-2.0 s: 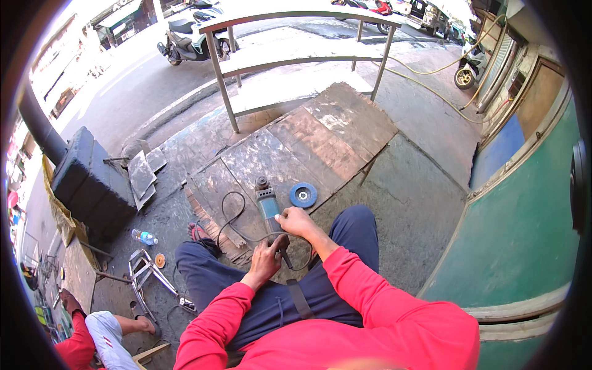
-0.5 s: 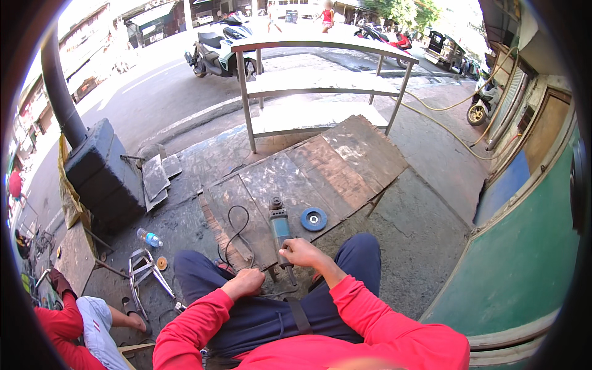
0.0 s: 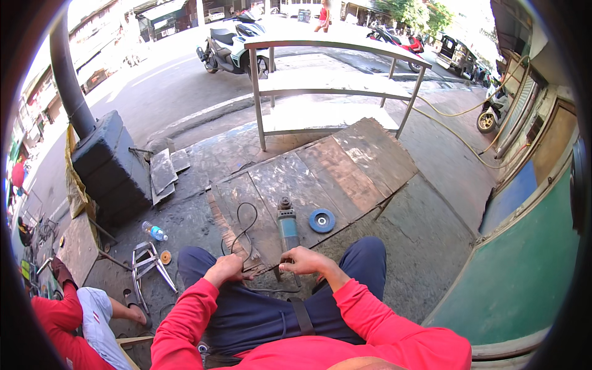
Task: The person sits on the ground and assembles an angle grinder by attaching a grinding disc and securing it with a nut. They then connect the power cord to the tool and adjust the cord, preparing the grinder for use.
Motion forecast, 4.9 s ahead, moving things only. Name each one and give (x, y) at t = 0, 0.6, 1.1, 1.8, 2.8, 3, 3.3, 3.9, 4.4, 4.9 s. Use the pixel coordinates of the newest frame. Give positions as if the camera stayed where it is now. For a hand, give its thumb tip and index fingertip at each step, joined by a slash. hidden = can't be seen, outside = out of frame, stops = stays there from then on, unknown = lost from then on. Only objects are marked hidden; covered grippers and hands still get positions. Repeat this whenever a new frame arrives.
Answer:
teal and black angle grinder: (289, 231) (289, 230) (289, 230) (291, 233) (294, 238) (296, 236) (297, 237) (296, 237) (300, 237) (305, 240)
black power cord: (242, 229) (226, 247) (281, 289) stops
left hand: (252, 280)/(237, 271) (237, 291)/(232, 283) (270, 240)/(265, 238) (277, 202)/(277, 192) (284, 205)/(284, 199) (287, 203)/(287, 197) (288, 204)/(288, 197) (290, 205)/(288, 197) (298, 209)/(286, 214) (307, 213)/(288, 207)
right hand: (282, 268)/(283, 264) (284, 279)/(297, 278) (285, 273)/(286, 266) (296, 217)/(297, 216) (283, 203)/(294, 201) (287, 202)/(296, 198) (288, 202)/(294, 198) (288, 202)/(292, 198) (293, 201)/(298, 195) (301, 200)/(301, 193)

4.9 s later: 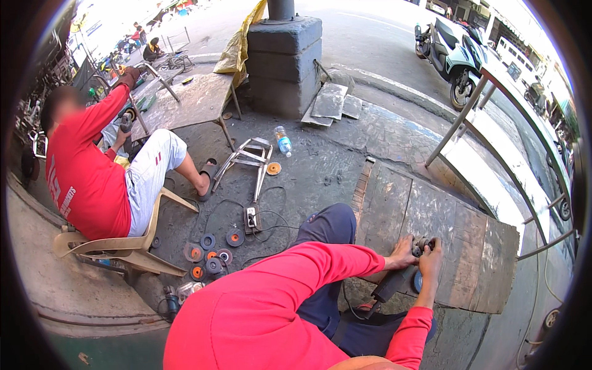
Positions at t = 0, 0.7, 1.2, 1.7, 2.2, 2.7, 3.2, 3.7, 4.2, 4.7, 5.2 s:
right hand: (428, 246)/(433, 241) (429, 247)/(433, 247) (433, 243)/(436, 248) (429, 245)/(434, 240) (434, 242)/(439, 239) (435, 239)/(440, 235) (432, 239)/(438, 236) (444, 239)/(442, 236) (448, 238)/(440, 236) (444, 239)/(439, 238) (452, 240)/(440, 237)

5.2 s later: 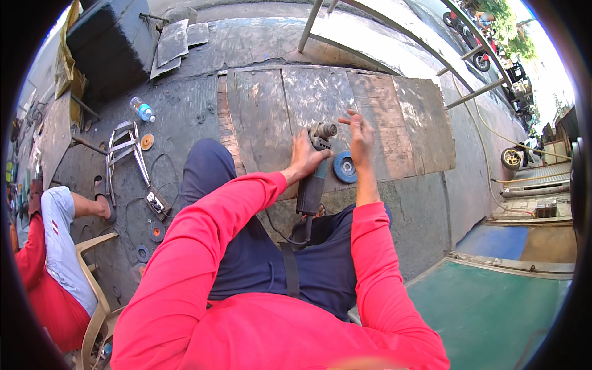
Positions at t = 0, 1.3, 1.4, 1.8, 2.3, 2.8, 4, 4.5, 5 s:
blue flap disc: (346, 166) (346, 166) (346, 166) (346, 166) (346, 166) (346, 166) (346, 167) (351, 155) (327, 125)
dark metal lock nut: (331, 129) (332, 130) (333, 129) (332, 130) (333, 130) (329, 129) (330, 153) stops
left hand: (330, 152)/(311, 131) (331, 154)/(311, 130) (331, 153)/(311, 130) (331, 153)/(312, 133) (331, 153)/(311, 132) (331, 153)/(311, 131) (315, 134)/(314, 120) (315, 135)/(314, 121) (312, 115)/(302, 121)
right hand: (358, 114)/(342, 115) (345, 118)/(342, 110) (344, 120)/(343, 113) (336, 125)/(344, 120) (341, 125)/(339, 120) (338, 124)/(339, 121) (350, 156)/(358, 156) (355, 143)/(355, 148) (340, 116)/(334, 121)

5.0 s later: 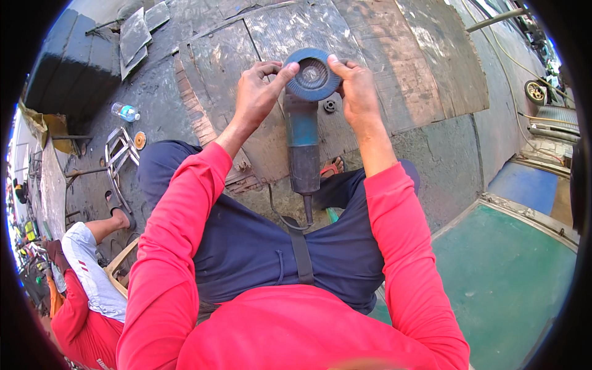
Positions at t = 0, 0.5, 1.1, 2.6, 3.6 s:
teal and black angle grinder: (302, 132) (303, 132) (309, 132) (315, 127) (308, 126)
blue flap disc: (312, 75) (303, 79) (301, 81) (295, 82) (293, 75)
dark metal lock nut: (329, 106) (329, 106) (329, 106) (354, 62) (301, 74)
left hand: (290, 66)/(283, 74) (289, 71)/(279, 76) (301, 72)/(286, 73) (301, 61)/(288, 75) (299, 66)/(289, 75)
right hand: (331, 57)/(326, 64) (319, 65)/(323, 79) (329, 63)/(331, 78) (345, 63)/(357, 59) (309, 79)/(317, 64)

